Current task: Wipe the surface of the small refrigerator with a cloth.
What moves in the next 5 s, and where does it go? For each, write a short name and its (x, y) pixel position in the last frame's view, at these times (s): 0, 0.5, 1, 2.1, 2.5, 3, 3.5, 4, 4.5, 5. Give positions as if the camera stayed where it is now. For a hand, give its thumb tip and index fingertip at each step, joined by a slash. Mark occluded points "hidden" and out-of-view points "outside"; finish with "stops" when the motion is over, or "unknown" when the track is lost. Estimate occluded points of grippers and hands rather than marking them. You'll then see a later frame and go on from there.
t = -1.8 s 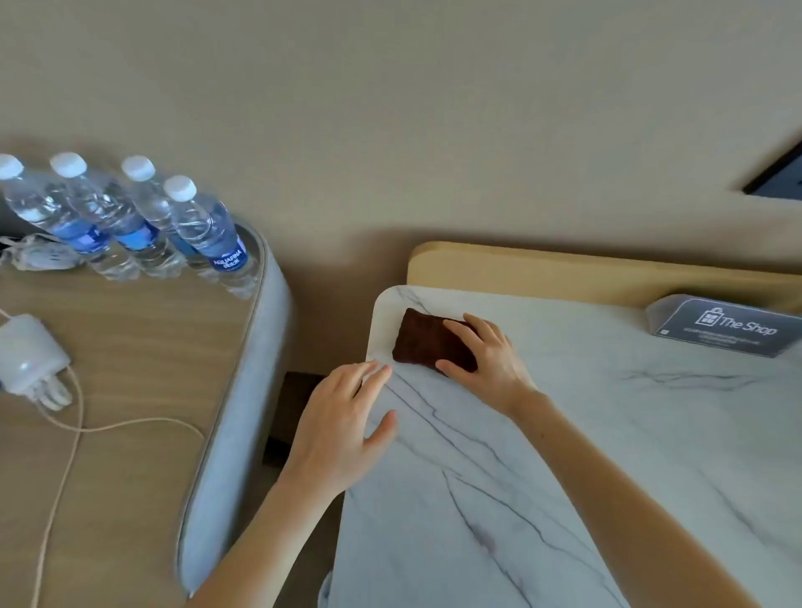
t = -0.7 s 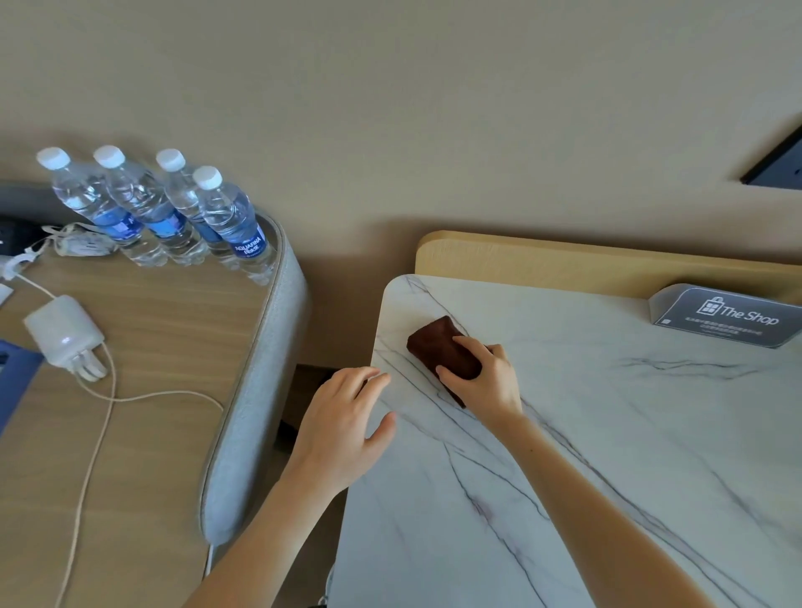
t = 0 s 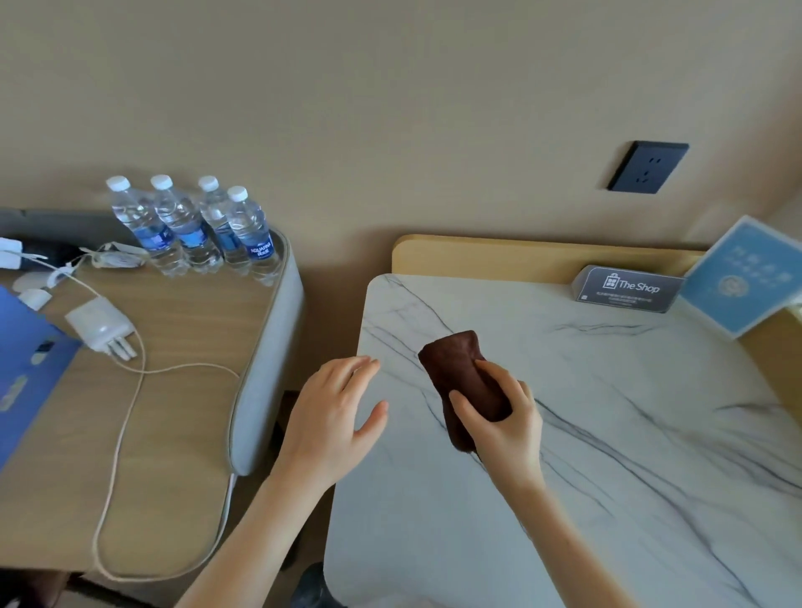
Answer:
dark brown folded cloth: (462, 382) (487, 496) outside hidden hidden outside outside outside (665, 593) (634, 575)
left hand: (381, 399)/(374, 369) (401, 530)/(389, 479) outside unknown
right hand: (457, 401)/(473, 365) (479, 522)/(500, 469) outside unknown

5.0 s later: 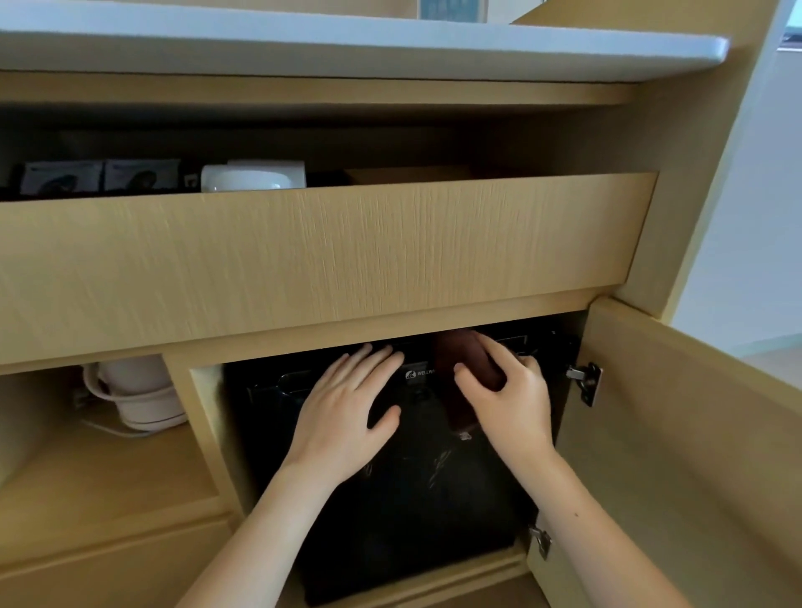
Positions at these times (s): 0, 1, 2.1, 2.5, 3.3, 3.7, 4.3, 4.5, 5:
dark brown folded cloth: (466, 367) (517, 357) (316, 393) (320, 391) (361, 386) (401, 383) (374, 397) (300, 408) (304, 411)
left hand: (398, 402)/(399, 350) (399, 401)/(400, 353) (271, 428)/(273, 372) (276, 439)/(266, 379) (300, 436)/(242, 391) (298, 437)/(243, 388) (295, 445)/(241, 402) stops
right hand: (462, 365)/(484, 327) (512, 358)/(538, 330) (309, 413)/(334, 360) (311, 405)/(336, 355) (356, 402)/(382, 357) (390, 395)/(422, 353) (371, 427)/(378, 381) (312, 431)/(305, 388) (320, 433)/(308, 393)

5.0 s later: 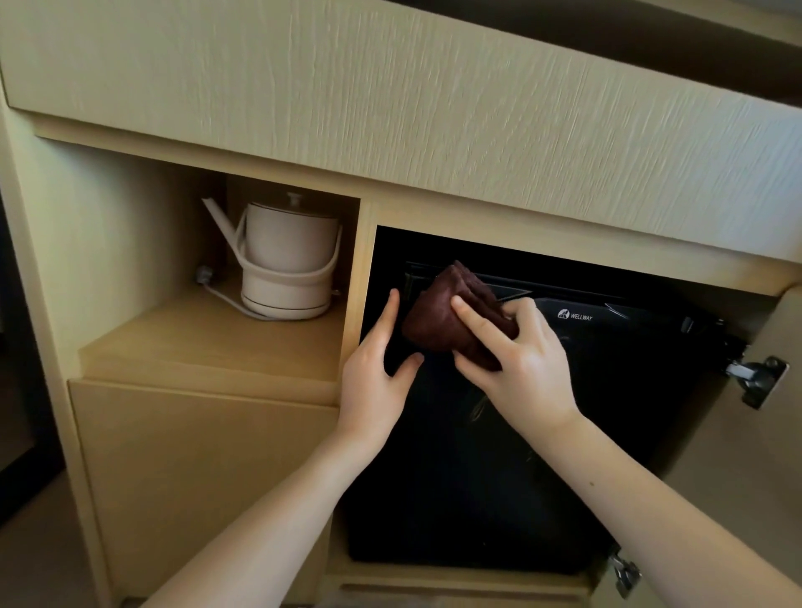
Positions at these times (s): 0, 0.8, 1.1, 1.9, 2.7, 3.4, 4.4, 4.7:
dark brown folded cloth: (451, 316) (498, 326) (492, 324) (491, 358) (476, 350) (571, 365) (578, 375) (655, 383)
left hand: (420, 355)/(391, 289) (412, 356)/(393, 292) (412, 358)/(402, 288) (422, 352)/(399, 296) (429, 348)/(394, 298) (428, 346)/(387, 295) (510, 357)/(510, 303) (511, 355)/(510, 301)
right hand: (461, 344)/(461, 297) (467, 343)/(518, 314) (454, 336)/(515, 292) (465, 371)/(509, 331) (461, 366)/(495, 322) (550, 372)/(595, 338) (561, 386)/(598, 345) (636, 371)/(686, 359)

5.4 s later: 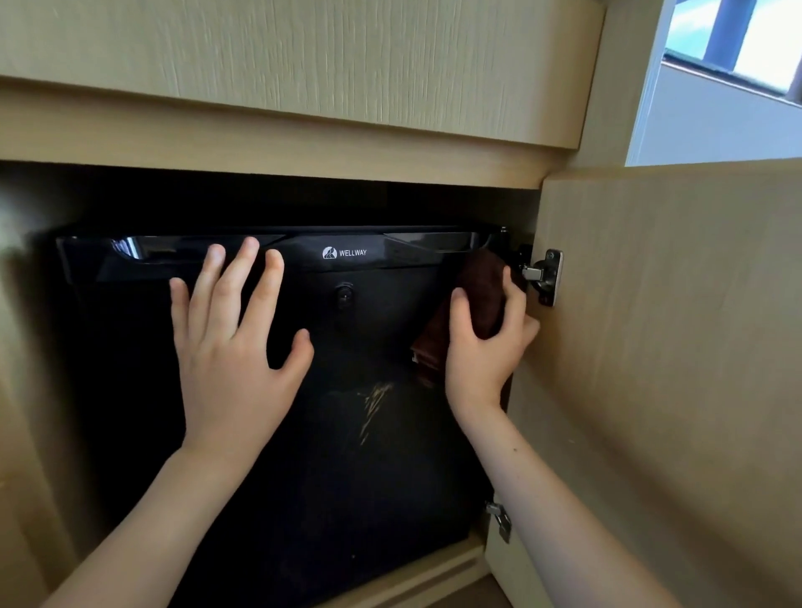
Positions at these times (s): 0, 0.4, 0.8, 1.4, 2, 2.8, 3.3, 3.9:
dark brown folded cloth: (476, 301) (471, 348) (464, 413) (465, 388) (442, 365) (392, 440) (380, 420) (384, 375)
left hand: (293, 320)/(263, 249) (296, 321)/(266, 251) (294, 322)/(263, 250) (292, 320)/(262, 252) (293, 319)/(263, 251) (291, 320)/(263, 250) (292, 322)/(265, 252) (209, 367)/(193, 300)
right hand: (459, 291)/(502, 267) (451, 339)/(491, 311) (443, 403)/(482, 383) (446, 378)/(485, 357) (419, 364)/(461, 333) (367, 465)/(395, 412) (352, 431)/(388, 382) (353, 370)/(395, 337)

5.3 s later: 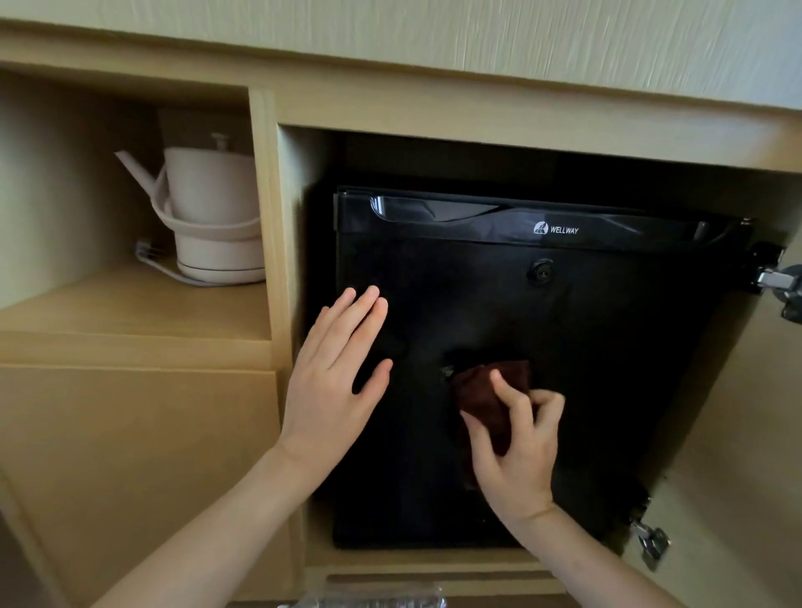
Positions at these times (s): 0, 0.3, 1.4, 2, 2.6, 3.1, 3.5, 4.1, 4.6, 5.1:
dark brown folded cloth: (486, 406) (473, 364) (428, 395) (436, 362) (426, 309) (439, 286) (408, 282) (384, 325) (395, 367) (388, 391)
left hand: (383, 352)/(375, 295) (372, 368)/(360, 307) (368, 372)/(358, 311) (362, 322)/(335, 240) (349, 333)/(339, 246) (360, 361)/(328, 288) (361, 385)/(327, 319) (361, 397)/(328, 330) (362, 397)/(327, 336) (364, 423)/(328, 363)
right hand: (470, 412)/(495, 372) (453, 370)/(488, 328) (419, 414)/(421, 366) (421, 376)/(436, 324) (409, 324)/(434, 273) (416, 293)/(452, 248) (388, 290)/(414, 242) (373, 343)/(386, 295) (384, 378)/(395, 332) (380, 400)/(382, 357)

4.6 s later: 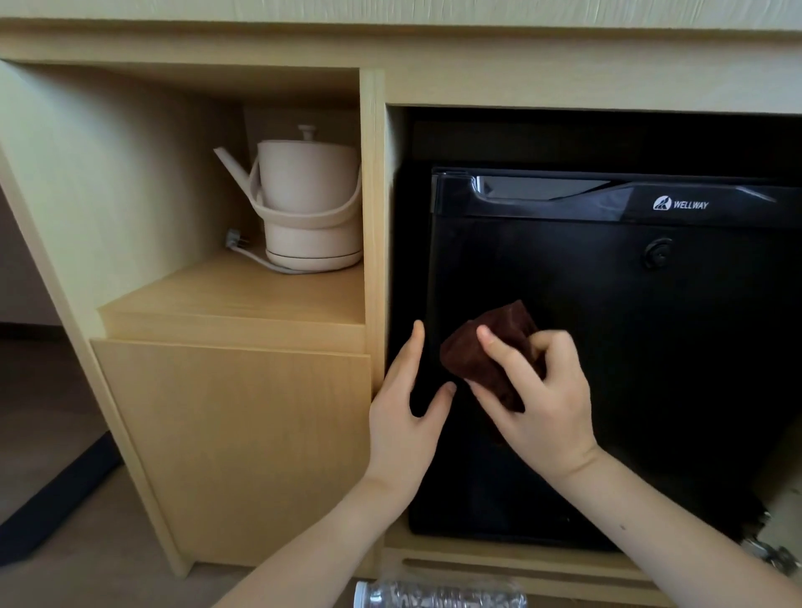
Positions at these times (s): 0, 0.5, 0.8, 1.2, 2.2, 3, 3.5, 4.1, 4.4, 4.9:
dark brown folded cloth: (489, 355) (478, 380) (499, 332) (489, 372) (469, 404) (499, 423) (541, 421) (563, 399) (542, 481) (578, 483)
left hand: (449, 385)/(417, 322) (449, 411)/(416, 349) (450, 410)/(415, 350) (441, 418)/(414, 363) (459, 335)/(427, 271) (457, 310)/(436, 249) (468, 311)/(462, 262) (490, 321)/(481, 272) (495, 320)/(479, 271) (517, 330)/(513, 281)
right hand: (476, 366)/(489, 319) (469, 389)/(474, 344) (482, 334)/(515, 290) (468, 367)/(512, 339) (443, 400)/(490, 382) (471, 408)/(525, 393) (516, 403)/(570, 397) (539, 383)/(592, 377) (522, 453)/(565, 461) (575, 460)/(605, 470)

